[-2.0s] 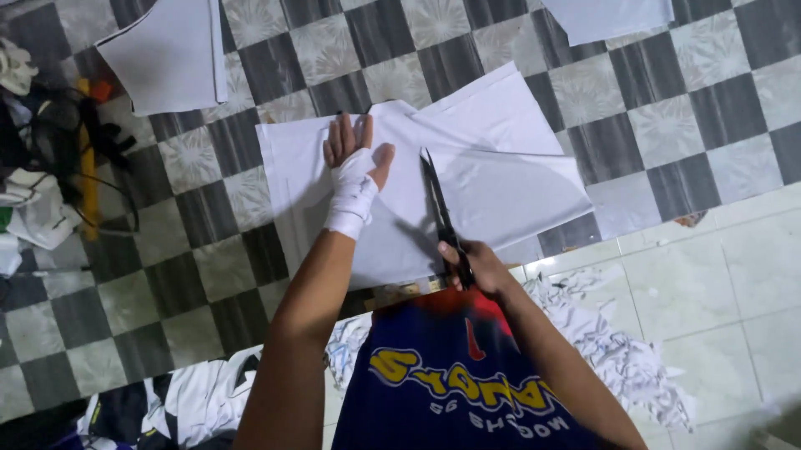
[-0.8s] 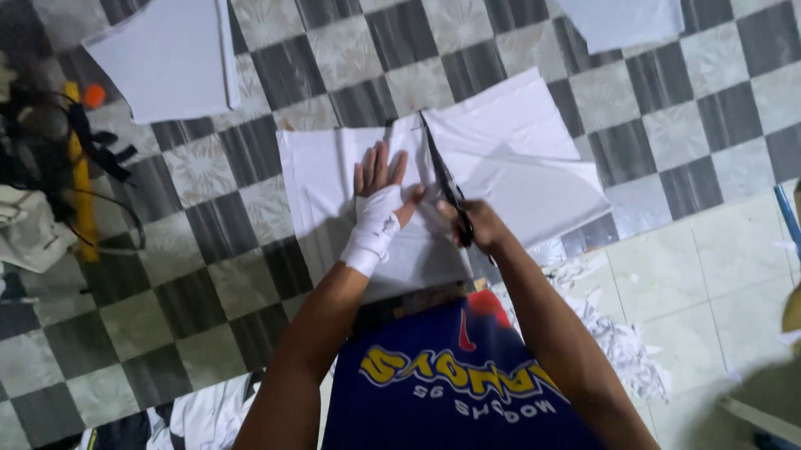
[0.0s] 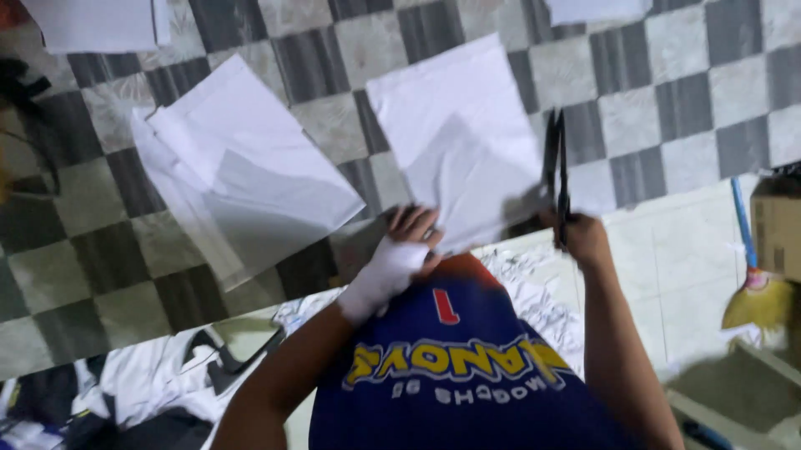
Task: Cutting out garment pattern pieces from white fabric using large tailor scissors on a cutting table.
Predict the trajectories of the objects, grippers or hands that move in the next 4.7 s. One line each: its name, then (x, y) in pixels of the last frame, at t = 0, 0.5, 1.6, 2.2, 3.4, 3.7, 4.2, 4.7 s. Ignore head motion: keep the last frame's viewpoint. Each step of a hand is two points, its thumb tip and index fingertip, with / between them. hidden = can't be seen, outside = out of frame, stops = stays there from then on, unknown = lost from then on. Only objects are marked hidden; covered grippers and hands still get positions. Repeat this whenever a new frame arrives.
large black tailor scissors: (559, 181) (617, 110) (626, 108) (626, 108) (626, 108) (626, 108) (626, 108) (612, 121)
left hand: (442, 254)/(441, 232) (378, 164)/(374, 164) (369, 111)/(369, 118) (371, 113)/(375, 118) (371, 114)/(370, 117) (362, 123)/(355, 116) (402, 136)/(394, 121) (448, 219)/(447, 198)
right hand: (539, 212)/(553, 230) (613, 154)/(626, 147) (503, 67)/(498, 63) (493, 69)/(490, 67) (490, 69)/(491, 63) (489, 67)/(486, 66) (489, 92)/(485, 83) (608, 161)/(621, 145)

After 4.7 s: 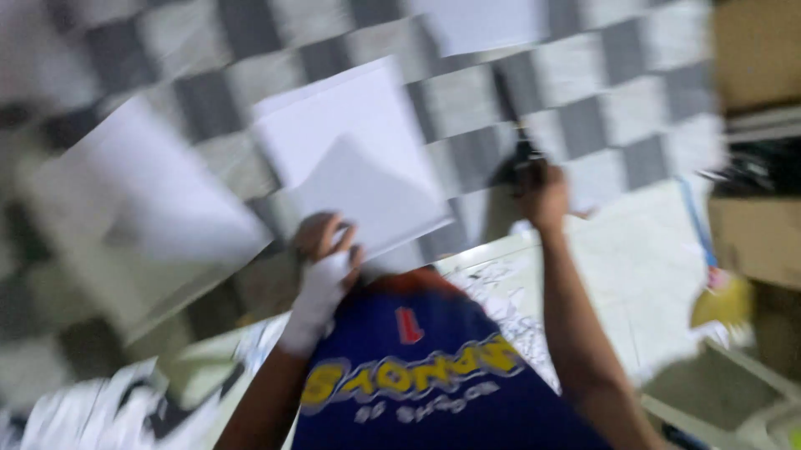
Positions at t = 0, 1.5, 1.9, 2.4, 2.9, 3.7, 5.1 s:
large black tailor scissors: (522, 140) (485, 203) (480, 211) (484, 211) (470, 263) (451, 283) (459, 270)
left hand: (361, 246)/(358, 224) (319, 261)/(318, 243) (317, 261)/(317, 242) (312, 259)/(308, 242) (381, 265)/(379, 240) (415, 263)/(416, 236) (425, 235)/(422, 238)
right hand: (529, 178)/(540, 161) (453, 244)/(485, 224) (455, 246)/(478, 235) (454, 239)/(468, 240) (457, 288)/(467, 304) (449, 316)/(464, 330) (462, 305)/(480, 315)

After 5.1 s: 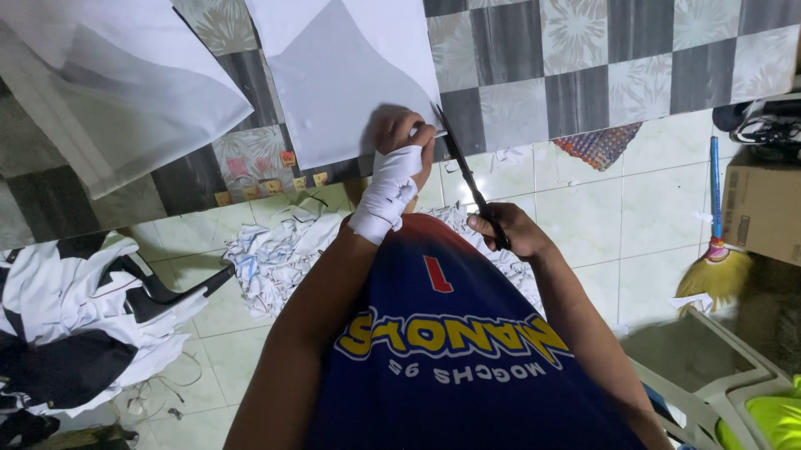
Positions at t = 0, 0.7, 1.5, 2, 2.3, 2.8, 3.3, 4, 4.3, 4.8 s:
large black tailor scissors: (468, 175) (466, 169) (463, 160) (463, 152) (463, 150) (464, 141) (456, 125) (447, 111) (438, 109) (427, 110)
right hand: (463, 219)/(481, 234) (464, 206)/(480, 224) (463, 199)/(484, 215) (467, 197)/(486, 210) (466, 195)/(488, 207) (472, 182)/(497, 192) (469, 165)/(503, 172) (460, 149)/(490, 149) (450, 148)/(486, 151) (433, 146)/(465, 153)

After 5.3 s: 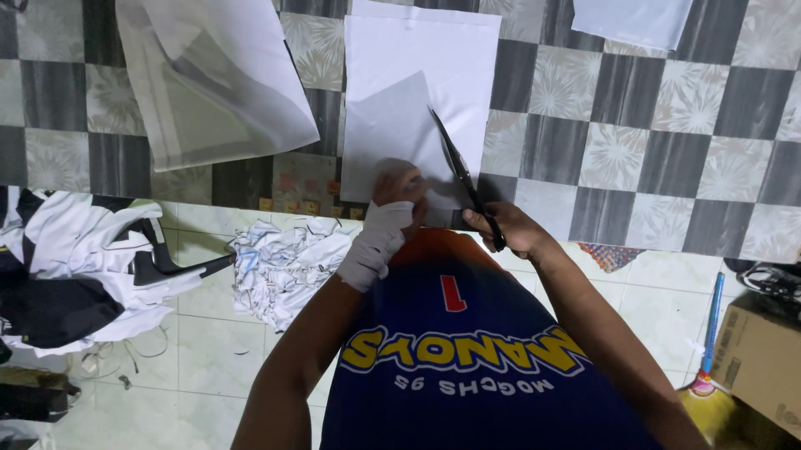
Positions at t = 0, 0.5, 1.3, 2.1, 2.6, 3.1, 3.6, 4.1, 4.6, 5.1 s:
large black tailor scissors: (464, 177) (454, 176) (445, 163) (440, 149) (440, 137) (495, 70) (479, 38) stops
left hand: (427, 200)/(428, 184) (425, 199)/(424, 190) (426, 203)/(427, 192) (424, 204)/(428, 192) (425, 202)/(423, 195) (429, 212)/(422, 184) (429, 218)/(419, 186) (430, 215)/(420, 188) (431, 207)/(419, 186) (432, 208)/(420, 186)
right hand: (459, 212)/(485, 232) (442, 209)/(465, 228) (433, 195)/(448, 215) (422, 173)/(440, 197) (435, 163)/(454, 188) (525, 95)/(560, 79) (516, 51)/(534, 18) (507, 40)/(521, 23) (515, 31)/(519, 34) (519, 28)/(522, 33)

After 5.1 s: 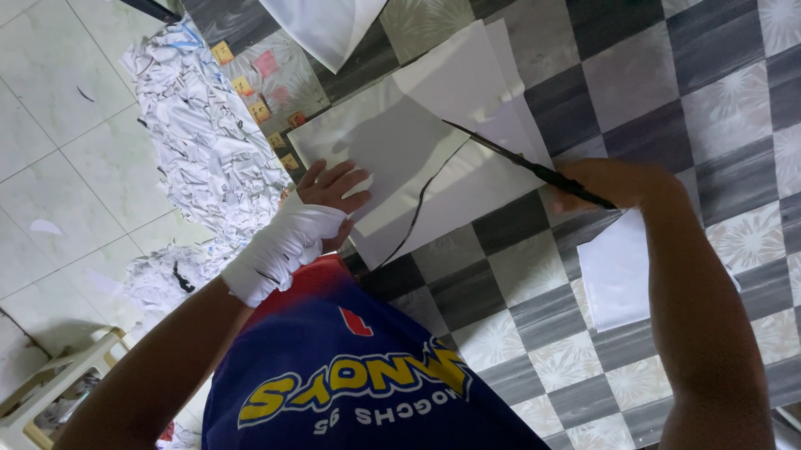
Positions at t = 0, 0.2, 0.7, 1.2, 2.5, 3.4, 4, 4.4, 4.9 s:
large black tailor scissors: (531, 165) (529, 164) (525, 164) (522, 165) (498, 160) (476, 150) (464, 155) (439, 166) (415, 171)
right hand: (557, 198)/(555, 201) (556, 202)/(554, 202) (548, 205)/(554, 205) (543, 210)/(555, 211) (512, 204)/(543, 211) (490, 196)/(526, 201) (477, 201)/(508, 211) (442, 205)/(479, 222) (415, 204)/(454, 223)

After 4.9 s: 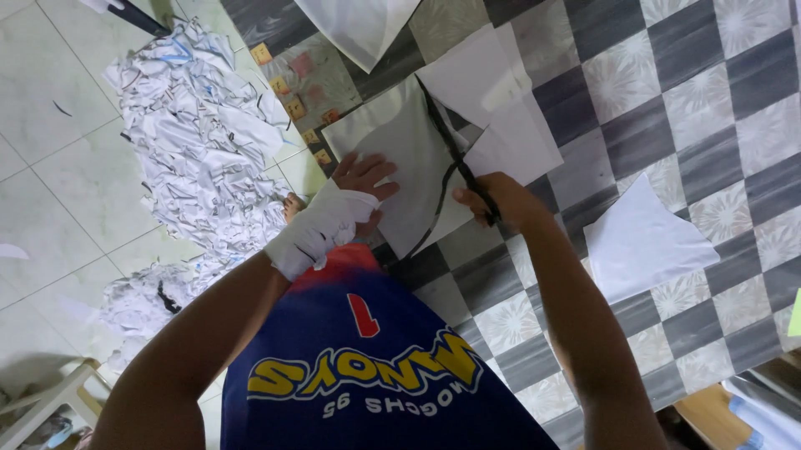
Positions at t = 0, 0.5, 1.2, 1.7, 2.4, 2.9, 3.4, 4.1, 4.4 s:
large black tailor scissors: (457, 155) (455, 155) (477, 143) (522, 158) (448, 349) (488, 330) (500, 332) stops
white fabric piece with grey pattern shape: (392, 154) (392, 154) (392, 154) (392, 154) (392, 154) (392, 154) (400, 153) (639, 172) (669, 202)
white fabric offcut: (498, 112) (498, 112) (498, 112) (523, 122) (452, 286) hidden hidden hidden hidden
left hand: (378, 212)/(397, 187) (384, 218)/(402, 189) (469, 302)/(468, 293) (426, 252)/(426, 236) (326, 170)/(347, 146) (321, 135)/(333, 125) (323, 135)/(323, 135) (639, 139)/(640, 137) (633, 260)/(633, 258)
right hand: (445, 191)/(482, 207) (447, 187)/(477, 203) (473, 181)/(498, 191) (505, 201)/(525, 216) (410, 385)/(419, 422) (445, 339)/(447, 350) (390, 244)/(400, 238) (735, 237)/(746, 227) (746, 246)/(754, 239)

